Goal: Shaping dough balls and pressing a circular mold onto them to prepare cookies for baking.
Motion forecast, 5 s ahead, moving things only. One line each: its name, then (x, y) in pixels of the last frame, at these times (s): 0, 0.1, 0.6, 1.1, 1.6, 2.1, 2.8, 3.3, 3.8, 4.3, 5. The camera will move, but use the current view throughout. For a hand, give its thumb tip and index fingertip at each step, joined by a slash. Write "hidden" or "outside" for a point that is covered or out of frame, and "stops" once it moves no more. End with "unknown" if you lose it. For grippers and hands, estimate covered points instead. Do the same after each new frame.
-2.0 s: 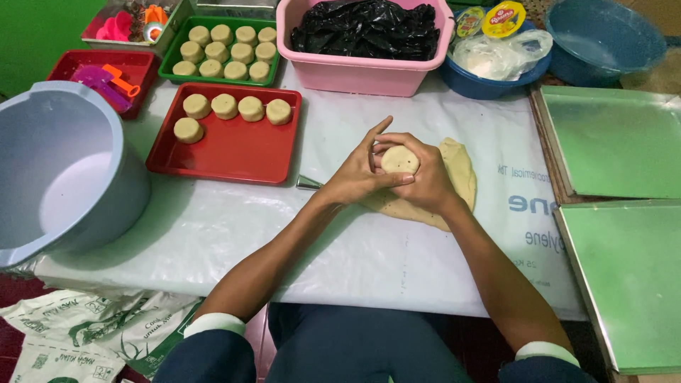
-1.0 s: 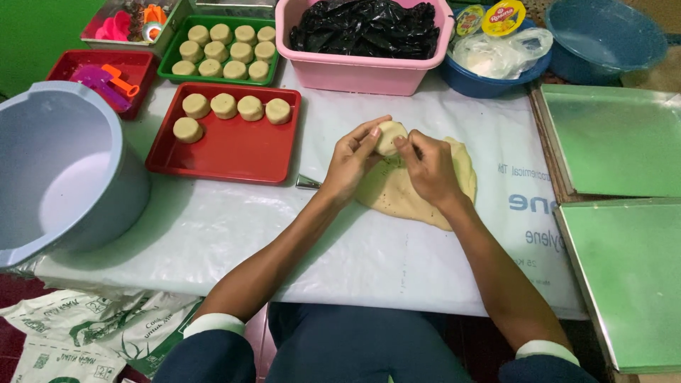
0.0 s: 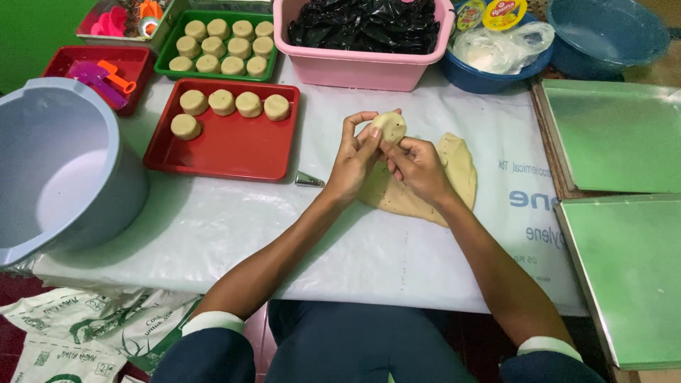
round dough puck: (388, 128) (390, 126) (380, 130) (373, 142) (371, 140) (367, 151) (392, 138) (395, 155) (401, 162) stops
left hand: (376, 130)/(375, 112) (378, 132)/(377, 107) (388, 138)/(378, 115) (389, 135)/(383, 130) (391, 138)/(382, 131) (368, 122)/(379, 138) (393, 140)/(399, 140) (404, 169)/(402, 158) (403, 164)/(406, 154) (400, 163)/(376, 112) (402, 172)/(378, 115)
right hand: (382, 142)/(387, 163) (386, 140)/(388, 158) (400, 136)/(399, 161) (406, 134)/(404, 139) (411, 129)/(404, 138) (370, 169)/(382, 117) (380, 158)/(397, 115) (378, 168)/(379, 142) (381, 168)/(380, 153) (376, 177)/(372, 139) (378, 176)/(376, 152)

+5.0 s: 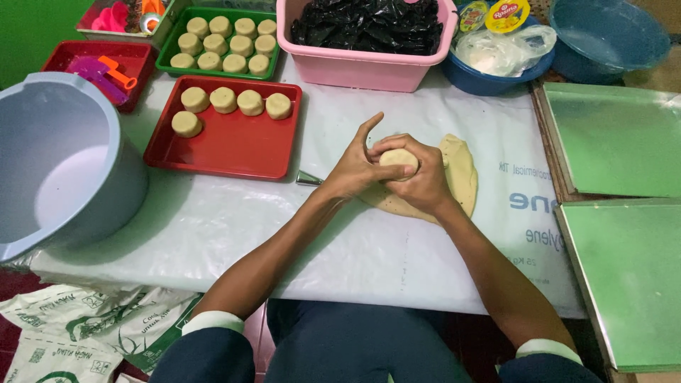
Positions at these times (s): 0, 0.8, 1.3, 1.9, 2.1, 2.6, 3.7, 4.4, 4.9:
round dough puck: (399, 164) (401, 163) (403, 162) (395, 168) (402, 162) (401, 163) (399, 167) (386, 149) (378, 153)
left hand: (402, 169)/(378, 112) (399, 152)/(382, 117) (404, 160)/(385, 121) (401, 159)/(386, 116) (408, 171)/(391, 120) (404, 179)/(383, 114) (399, 158)/(384, 114) (402, 163)/(381, 112) (403, 166)/(385, 117)
right hand: (378, 173)/(376, 148) (376, 161)/(382, 153) (382, 169)/(385, 150) (370, 176)/(373, 153) (379, 165)/(386, 155) (378, 177)/(375, 141) (376, 177)/(374, 153) (378, 168)/(385, 133) (380, 163)/(377, 147)

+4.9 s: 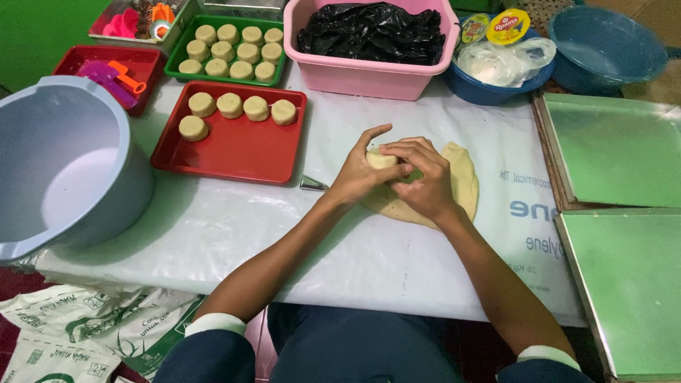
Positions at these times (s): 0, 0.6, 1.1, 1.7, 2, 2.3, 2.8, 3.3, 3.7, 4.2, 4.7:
round dough puck: (382, 160) (380, 162) (379, 162) (379, 162) (380, 163) (381, 161) (384, 167) (400, 167) (404, 167) (399, 161) (400, 149)
left hand: (406, 172)/(388, 125) (403, 175)/(391, 133) (402, 174)/(391, 133) (404, 176)/(389, 138) (404, 177)/(391, 138) (403, 176)/(392, 136) (389, 150)/(379, 125) (407, 174)/(384, 126) (410, 178)/(388, 121) (400, 157)/(381, 121) (381, 142)/(373, 122)
right hand: (383, 169)/(381, 153) (377, 172)/(374, 151) (377, 176)/(371, 150) (383, 173)/(372, 155) (386, 173)/(373, 154) (385, 172)/(377, 154) (372, 180)/(376, 151) (379, 179)/(380, 157) (378, 170)/(384, 153) (387, 176)/(393, 132) (386, 161)/(396, 129)

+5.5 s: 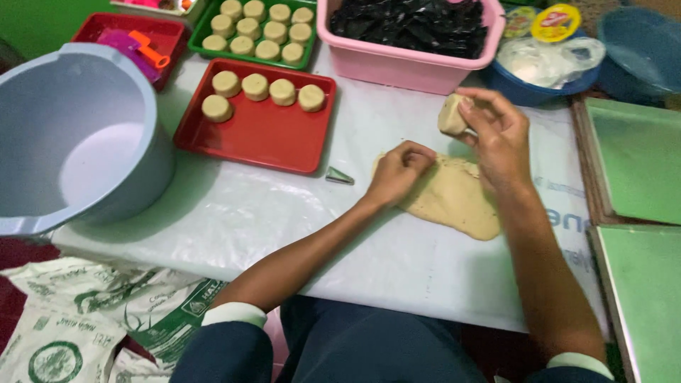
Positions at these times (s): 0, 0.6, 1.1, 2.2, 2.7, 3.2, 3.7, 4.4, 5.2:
round dough puck: (454, 114) (313, 49) (231, 135) stops
irregular dough lump: hidden hidden hidden hidden hidden (475, 158) (476, 157) (526, 151) (496, 147)
small dough scrap: (445, 169) (445, 169) (445, 169) (445, 169) hidden hidden hidden (454, 184) (452, 203)
left hand: (429, 162)/(434, 157) (508, 155)/(505, 157) (504, 147)/(505, 148) (464, 191)/(464, 167) (461, 191)/(456, 158) (457, 191)/(457, 171) (459, 185)/(459, 172) (451, 192)/(451, 179) (454, 213)/(456, 203)
right hand: (462, 105)/(463, 90) (311, 59)/(313, 37) (333, 22)/(334, 8) (463, 150)/(465, 147) (458, 140)/(470, 157) (464, 132)/(468, 164) (485, 121)/(469, 153) (561, 115)/(532, 135) (516, 121)/(500, 116)

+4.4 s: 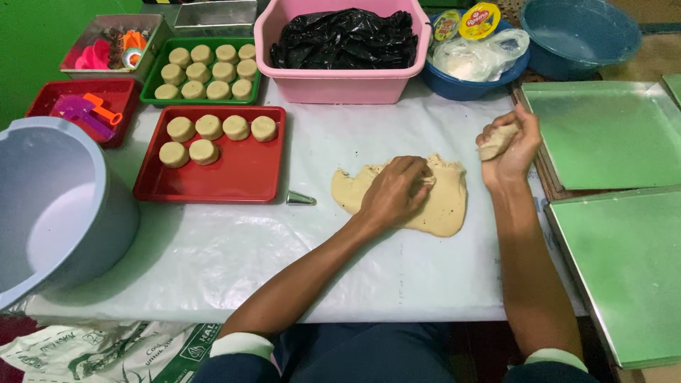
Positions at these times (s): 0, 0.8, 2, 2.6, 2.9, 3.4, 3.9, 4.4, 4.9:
irregular dough lump: (497, 141) (467, 140) (426, 142) (374, 152) (370, 166) (371, 167) (375, 159) (424, 157) (447, 159)
small dough scrap: (428, 180) (425, 198) (413, 190) stops
left hand: (427, 187)/(426, 174) (429, 208)/(431, 198) (411, 153)/(400, 130) (394, 146)/(401, 139) (377, 124)/(383, 166) (377, 129)/(384, 175) (358, 125)/(389, 155) (368, 129)/(407, 135) (361, 129)/(398, 136)
right hand: (526, 104)/(500, 125) (483, 114)/(468, 110) (435, 148)/(428, 121) (393, 165)/(410, 117) (415, 148)/(410, 127) (415, 144)/(403, 147) (400, 157)/(402, 135) (412, 149)/(412, 129) (433, 133)/(425, 163)

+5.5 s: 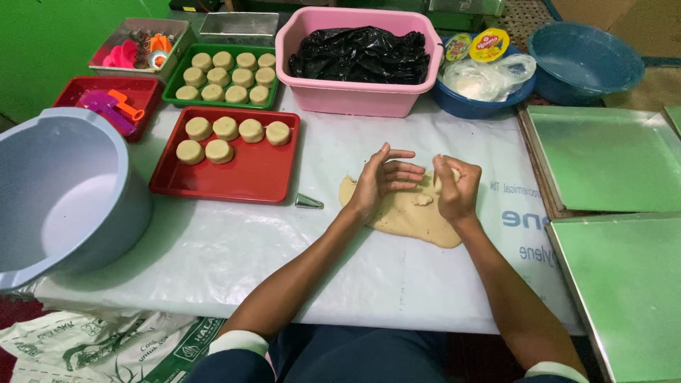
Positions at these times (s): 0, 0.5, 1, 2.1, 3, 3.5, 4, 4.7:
irregular dough lump: (449, 176) (447, 155) (434, 170) (390, 168) (388, 167) (388, 171) (414, 181) (458, 173)
left hand: (384, 144)/(414, 155) (385, 144)/(410, 153) (386, 145)/(412, 156) (401, 164)/(410, 161) (407, 159)/(415, 156) (404, 161)/(412, 159) (375, 150)/(424, 160) (371, 141)/(406, 143)
right hand: (439, 154)/(436, 187) (441, 146)/(446, 124) (438, 144)/(421, 156) (394, 177)/(381, 172) (416, 165)/(430, 130) (407, 174)/(415, 138) (397, 184)/(401, 145) (472, 140)/(448, 174)

